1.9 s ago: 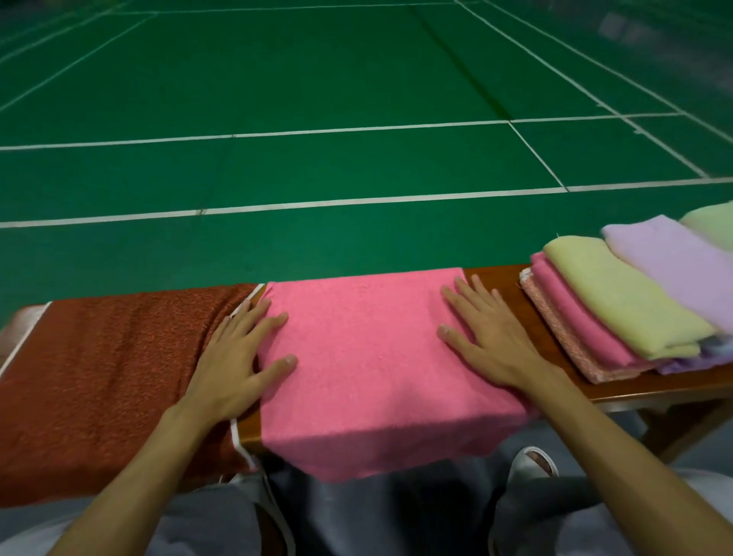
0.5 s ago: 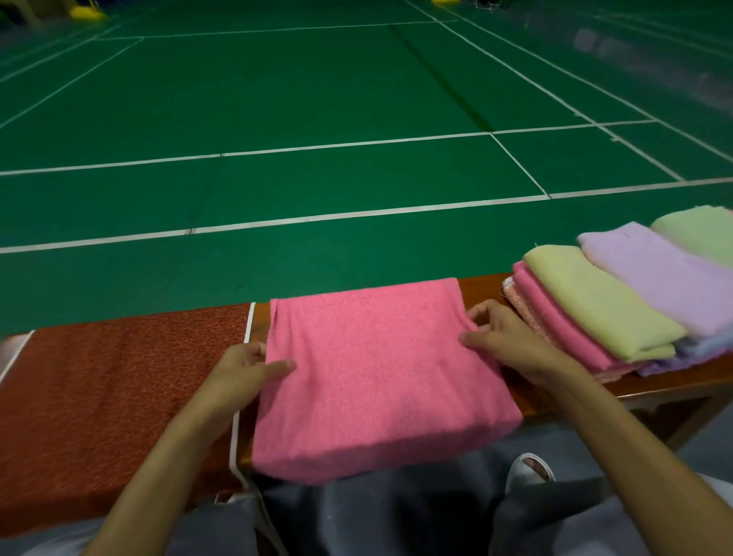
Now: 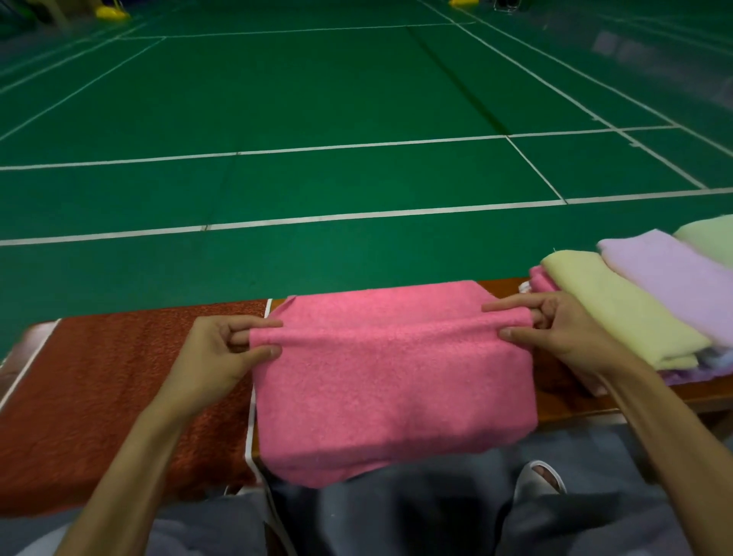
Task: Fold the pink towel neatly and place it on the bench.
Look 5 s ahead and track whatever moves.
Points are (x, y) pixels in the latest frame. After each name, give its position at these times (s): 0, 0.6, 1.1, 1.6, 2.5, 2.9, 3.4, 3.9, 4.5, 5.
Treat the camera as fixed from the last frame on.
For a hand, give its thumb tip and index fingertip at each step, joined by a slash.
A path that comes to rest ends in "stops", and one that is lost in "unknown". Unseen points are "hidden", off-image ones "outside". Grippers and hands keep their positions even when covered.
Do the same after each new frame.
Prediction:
pink towel: (392, 369) (397, 368) (387, 224) (392, 382) (392, 378) (393, 377) (399, 376) (395, 375) (392, 303) (393, 357)
left hand: (277, 355)/(282, 326) (269, 311)/(276, 319) (233, 228)/(240, 219) (264, 482)/(273, 464) (325, 356)/(310, 315) (323, 366)/(289, 350) (329, 351)/(311, 342) (283, 357)/(284, 320) (255, 269)/(267, 264) (284, 406)/(281, 389)
right hand: (499, 332)/(486, 309) (510, 292)/(498, 297) (551, 191)/(545, 183) (539, 438)/(524, 443) (456, 336)/(463, 300) (470, 332)/(504, 327) (471, 344)/(485, 336) (503, 328)/(490, 305) (525, 258)/(519, 237) (543, 396)/(518, 378)

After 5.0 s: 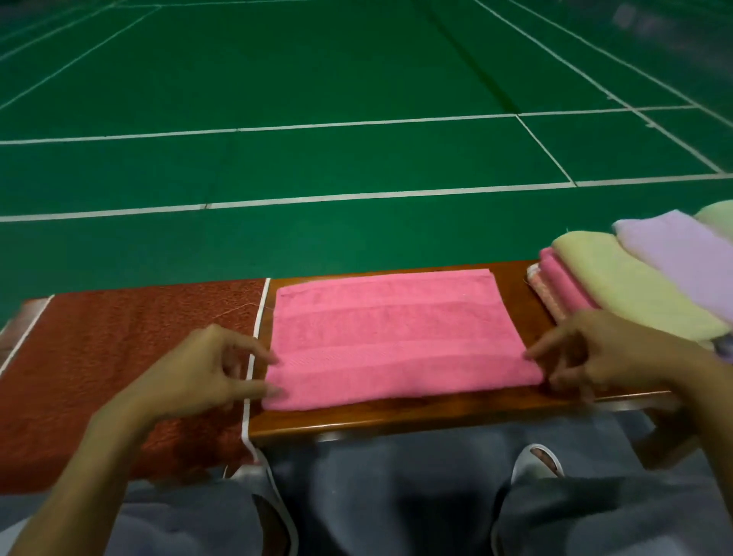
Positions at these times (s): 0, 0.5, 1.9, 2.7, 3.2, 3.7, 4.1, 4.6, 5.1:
pink towel: (395, 338) (395, 338) (411, 335) (347, 339) (362, 343) (363, 339) (363, 339) (378, 370) (373, 333)
left hand: (282, 387)/(279, 369) (383, 326)/(374, 288) (437, 336)/(415, 293) (337, 347)/(345, 321) (330, 340)/(320, 307) (368, 344)/(354, 299) (362, 354)/(345, 301) (327, 428)/(352, 394) (331, 317)/(326, 318)
right hand: (550, 381)/(524, 362) (385, 339)/(380, 298) (497, 287)/(505, 265) (381, 319)/(393, 274) (410, 330)/(408, 289) (375, 341)/(379, 294) (401, 330)/(401, 288) (433, 430)/(408, 387) (412, 308)/(434, 326)

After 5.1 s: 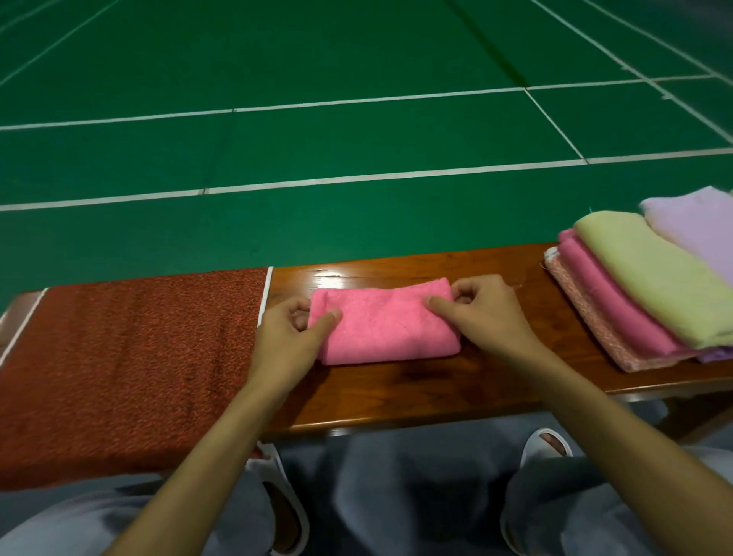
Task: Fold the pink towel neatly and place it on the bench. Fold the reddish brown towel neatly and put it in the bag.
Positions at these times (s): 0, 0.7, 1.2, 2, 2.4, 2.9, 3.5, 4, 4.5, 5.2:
pink towel: (384, 324) (385, 325) (384, 327) (417, 312) (523, 255) outside (726, 242) (718, 262) (728, 228) (728, 228)
reddish brown towel with white edges: (132, 373) (132, 373) (132, 373) (132, 373) (132, 373) (132, 373) (132, 373) (132, 373) (132, 373) (163, 372)
left hand: (338, 309)/(333, 310) (380, 326)/(370, 289) (337, 309)/(314, 283) (387, 301)/(376, 287) (494, 221)/(479, 217) outside/(693, 167) outside/(705, 184) outside (625, 261)/(605, 210) (203, 349)/(190, 311)
right hand: (425, 297)/(447, 316) (394, 329)/(397, 293) (441, 309)/(444, 272) (449, 312)/(470, 293) (598, 235)/(602, 228) outside outside outside (712, 259)/(711, 223) (219, 369)/(225, 318)

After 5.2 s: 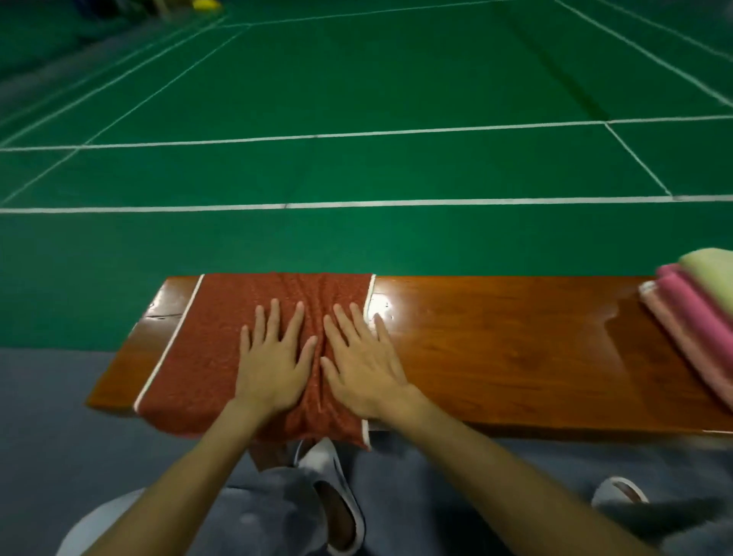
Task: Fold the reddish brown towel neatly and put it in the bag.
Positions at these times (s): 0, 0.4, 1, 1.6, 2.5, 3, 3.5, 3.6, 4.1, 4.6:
reddish brown towel with white edges: (273, 353) (434, 357) (476, 357) (488, 357) (490, 360) (494, 356) (495, 353) (494, 356) (502, 300) (491, 365)
left hand: (312, 337)/(298, 304) (483, 349)/(448, 319) (465, 354)/(442, 306) (438, 336)/(415, 301) (402, 334)/(403, 281) (380, 319)/(393, 299) (375, 311)/(374, 309) (375, 290)/(361, 292) (370, 327)/(356, 316) (412, 337)/(393, 354)
right hand: (324, 355)/(329, 313) (502, 345)/(509, 322) (503, 348)/(502, 299) (573, 327)/(578, 301) (612, 342)/(597, 293) (633, 333)/(625, 308) (628, 314)/(632, 296) (616, 292)/(624, 275) (669, 323)/(689, 315) (625, 392)/(649, 400)

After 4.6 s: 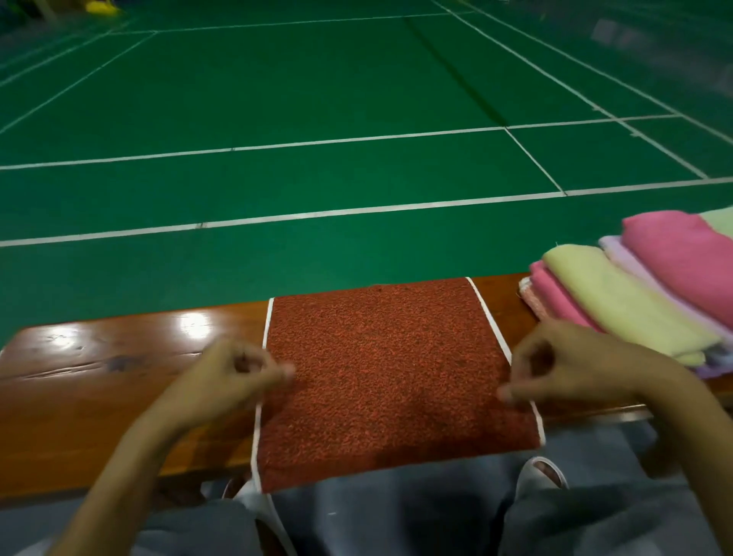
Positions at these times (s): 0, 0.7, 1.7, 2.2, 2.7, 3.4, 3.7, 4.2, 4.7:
reddish brown towel with white edges: (387, 381) (387, 381) (394, 380) (384, 380) (391, 369) (380, 316) (378, 360) stops
left hand: (297, 367)/(282, 387) (312, 352)/(290, 311) (297, 380)/(286, 343) (271, 365)/(277, 316) (250, 351)/(250, 324) (254, 372)/(242, 348) (286, 336)/(272, 334) (353, 349)/(337, 307) (313, 343)/(291, 305)
right hand: (496, 395)/(520, 398) (456, 336)/(466, 298) (475, 338)/(482, 321) (489, 335)/(472, 296) (531, 323)/(515, 290) (519, 327)/(509, 310) (491, 321)/(486, 316) (391, 350)/(390, 307) (449, 326)/(460, 287)

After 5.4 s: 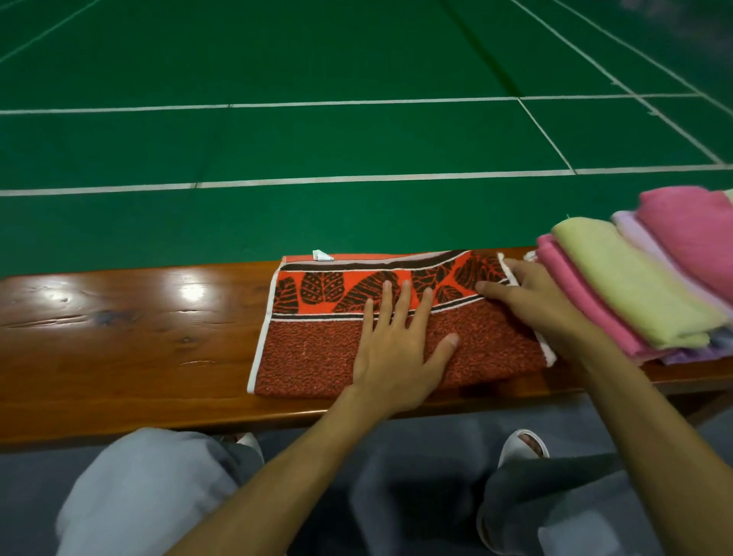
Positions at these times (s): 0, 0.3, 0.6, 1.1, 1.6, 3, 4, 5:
reddish brown towel with white edges: (395, 327) (410, 316) (337, 317) (335, 328) (337, 330) (365, 319) (371, 316) (380, 303)
left hand: (453, 332)/(429, 285) (393, 261)/(399, 258) (305, 229)/(357, 251) (300, 326)/(298, 290) (340, 327)/(340, 287) (324, 306)/(324, 311) (332, 292)/(331, 266) (357, 294)/(348, 291)
right hand: (477, 286)/(473, 282) (489, 265)/(482, 239) (375, 252)/(354, 239) (365, 288)/(369, 270) (340, 330)/(335, 278) (405, 300)/(408, 308) (412, 298)/(410, 266) (410, 297)/(423, 302)

